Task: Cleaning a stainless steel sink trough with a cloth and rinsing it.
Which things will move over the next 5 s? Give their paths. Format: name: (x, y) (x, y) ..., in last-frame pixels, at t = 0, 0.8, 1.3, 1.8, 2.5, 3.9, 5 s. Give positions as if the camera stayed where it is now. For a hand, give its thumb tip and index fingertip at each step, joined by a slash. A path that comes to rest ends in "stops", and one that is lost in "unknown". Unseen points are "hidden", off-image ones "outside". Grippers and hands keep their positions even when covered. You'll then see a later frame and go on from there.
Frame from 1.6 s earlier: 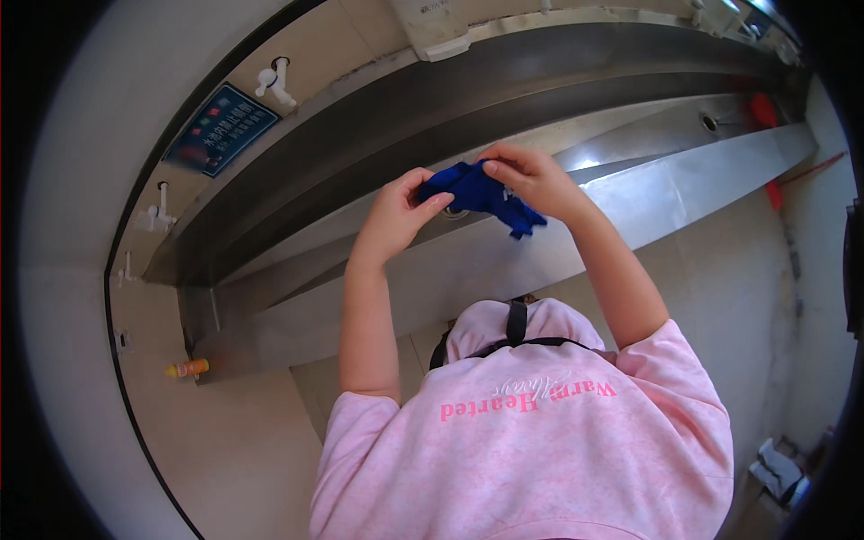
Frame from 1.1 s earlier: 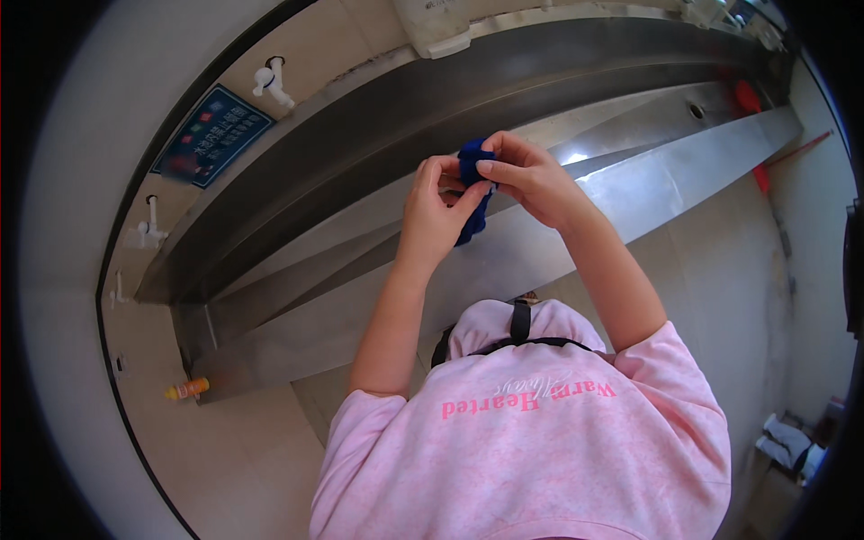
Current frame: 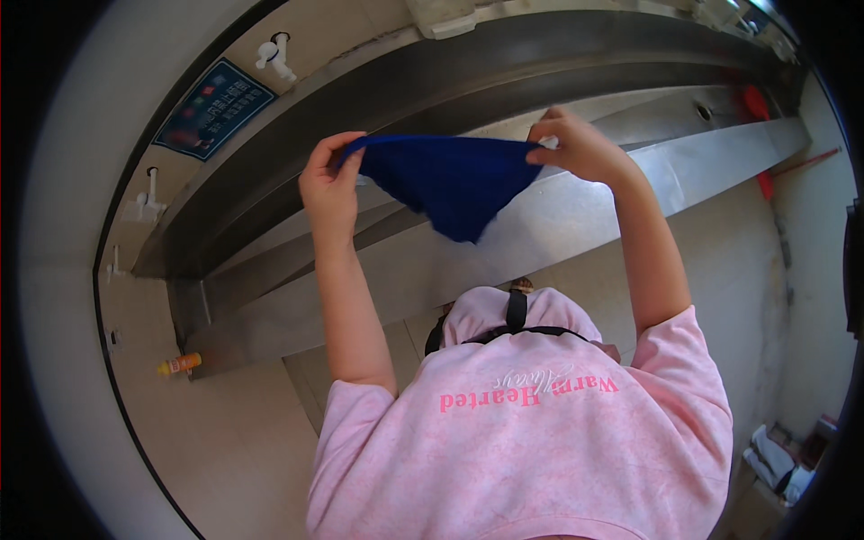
blue cleaning cloth: (452, 178) (449, 159) (487, 246) (476, 223) (486, 251) (427, 252) (535, 235)
left hand: (360, 146)/(360, 135) (365, 157)/(368, 149) (445, 308)/(451, 303) (425, 230)/(409, 220) (453, 296)/(440, 293) (356, 313)/(332, 303) (472, 207)/(452, 201)
right hand: (533, 157)/(537, 148) (535, 98)/(532, 97) (558, 263)/(554, 263) (534, 198)/(539, 178) (539, 241)/(541, 241) (417, 274)/(419, 243) (532, 257)/(523, 228)

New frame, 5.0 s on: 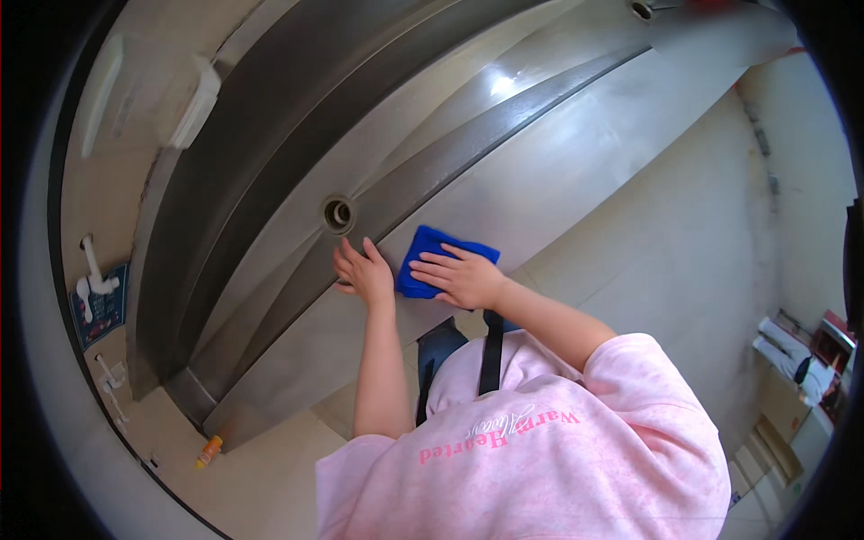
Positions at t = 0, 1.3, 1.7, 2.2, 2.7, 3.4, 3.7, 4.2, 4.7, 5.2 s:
blue cleaning cloth: (441, 262) (630, 122) (655, 99) (569, 182) (660, 126) (477, 232) (581, 159) (628, 102) (649, 92) (643, 108)
left hand: (364, 246)/(342, 244) (373, 258)/(371, 261) (380, 254)/(378, 256) (369, 253)/(365, 259) (372, 248)/(367, 254) (372, 235)/(367, 241) (371, 240)/(366, 246) (345, 300)/(343, 302) (344, 314)/(344, 316) (342, 311)/(342, 315)
right hand: (445, 289)/(423, 262) (619, 133)/(623, 104) (635, 87)/(651, 77) (560, 204)/(556, 168) (641, 112)/(662, 105) (464, 259)/(460, 221) (564, 172)/(571, 137) (610, 104)/(621, 81) (634, 83)/(647, 71) (627, 103)/(639, 91)

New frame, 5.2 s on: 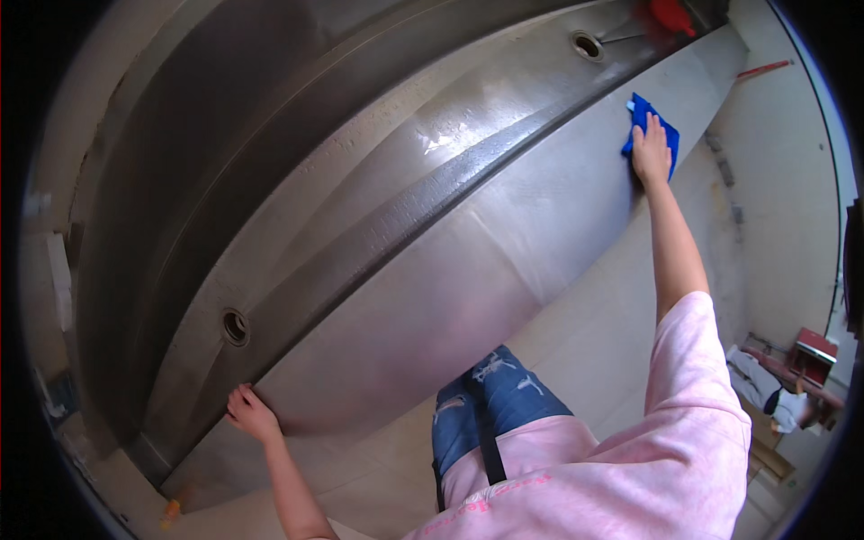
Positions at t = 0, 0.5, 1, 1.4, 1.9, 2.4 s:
blue cleaning cloth: (652, 136) (642, 170) (596, 192) (596, 182) (709, 118) (636, 141)
left hand: (243, 388)/(245, 389) (235, 364)/(221, 365) (386, 260)/(364, 240) (409, 247)/(383, 224) (360, 276)/(335, 258) (351, 258)/(328, 244)
right hand: (633, 128)/(648, 114) (612, 168)/(637, 142) (561, 191)/(579, 155) (558, 185)/(578, 149) (693, 100)/(715, 82) (617, 138)/(639, 116)

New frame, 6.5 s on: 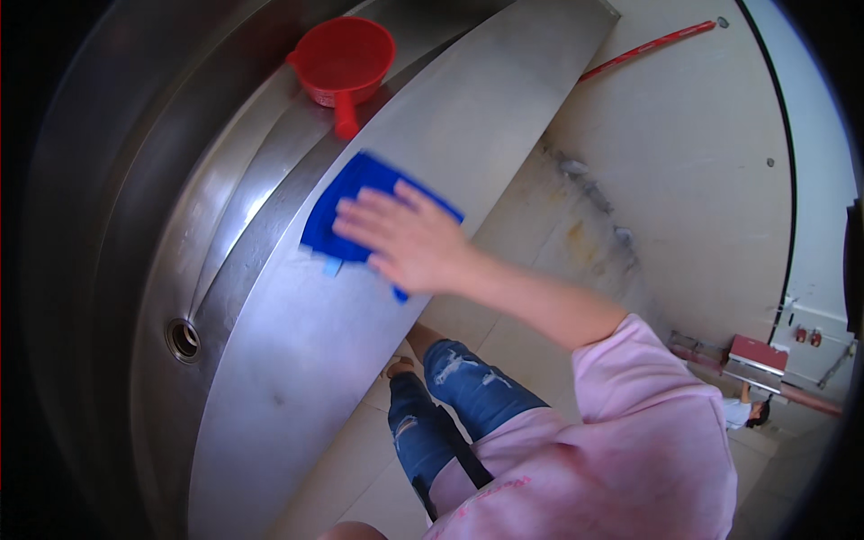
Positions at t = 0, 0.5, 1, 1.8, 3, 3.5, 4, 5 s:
blue cleaning cloth: (375, 219) (506, 52) (563, 48) (479, 146) (481, 80) (484, 78) (488, 76) (456, 123)
right hand: (376, 260)/(345, 223) (493, 58)/(493, 31) (549, 42)/(561, 31) (464, 168)/(468, 125) (468, 91)/(468, 58) unknown

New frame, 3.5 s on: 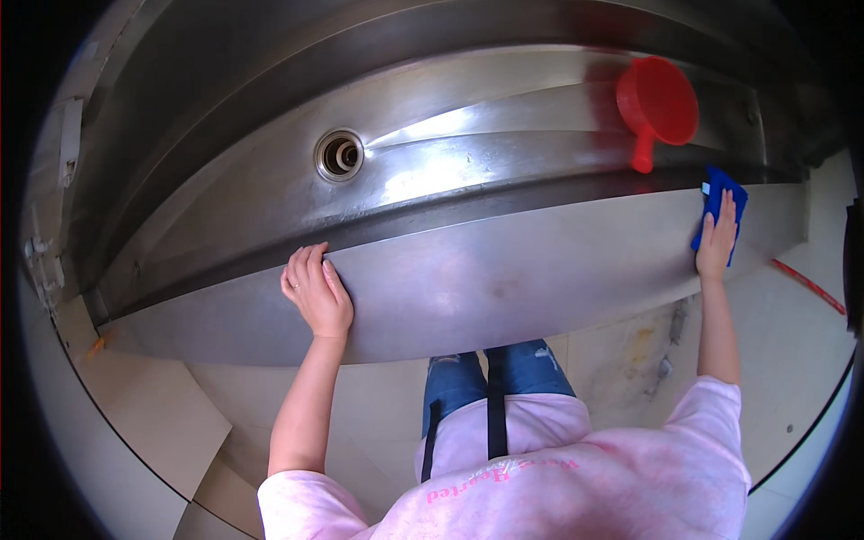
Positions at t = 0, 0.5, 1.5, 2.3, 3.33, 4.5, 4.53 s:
blue cleaning cloth: (718, 211) (720, 211) (689, 234) (379, 284) (592, 104) (313, 223) (326, 219)
left hand: (326, 265)/(323, 247) (327, 266)/(323, 249) (348, 266)/(338, 246) (195, 301)/(182, 292) (199, 293)/(201, 290) stops

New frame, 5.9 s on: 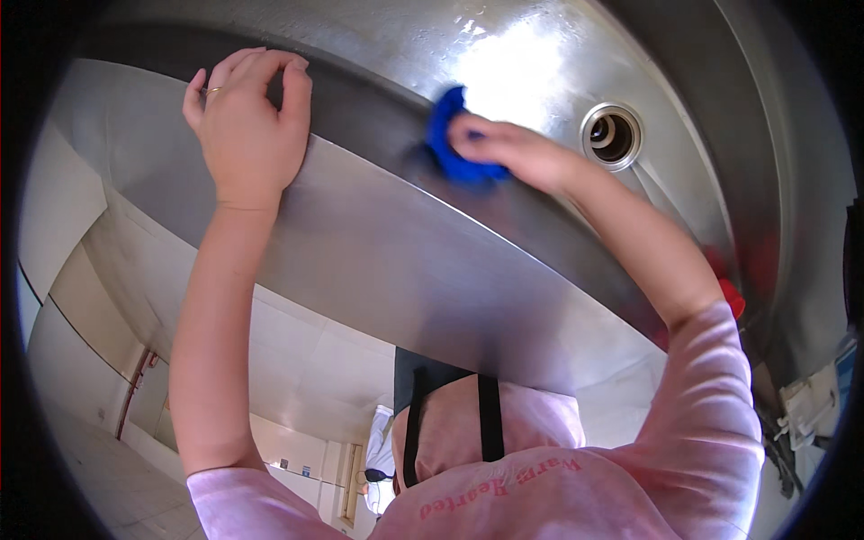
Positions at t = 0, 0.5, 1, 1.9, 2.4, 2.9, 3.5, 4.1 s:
blue cleaning cloth: (459, 138) (541, 186) (596, 260) (546, 181) (660, 130) (409, 36) (682, 203) (653, 108)
left hand: (300, 68)/(297, 69) (306, 64)/(305, 69) (282, 58)/(283, 64) (261, 61)/(264, 68) (279, 67)/(281, 79) (272, 71)/(277, 81) (259, 70)/(263, 78) (246, 66)/(249, 75)
right hand: (462, 154)/(459, 158) (531, 192)/(522, 180) (593, 272)/(591, 262) (570, 208)/(541, 184) (646, 153)/(656, 117) (409, 59)/(399, 29) (668, 214)/(679, 191) (634, 124)/(643, 94)

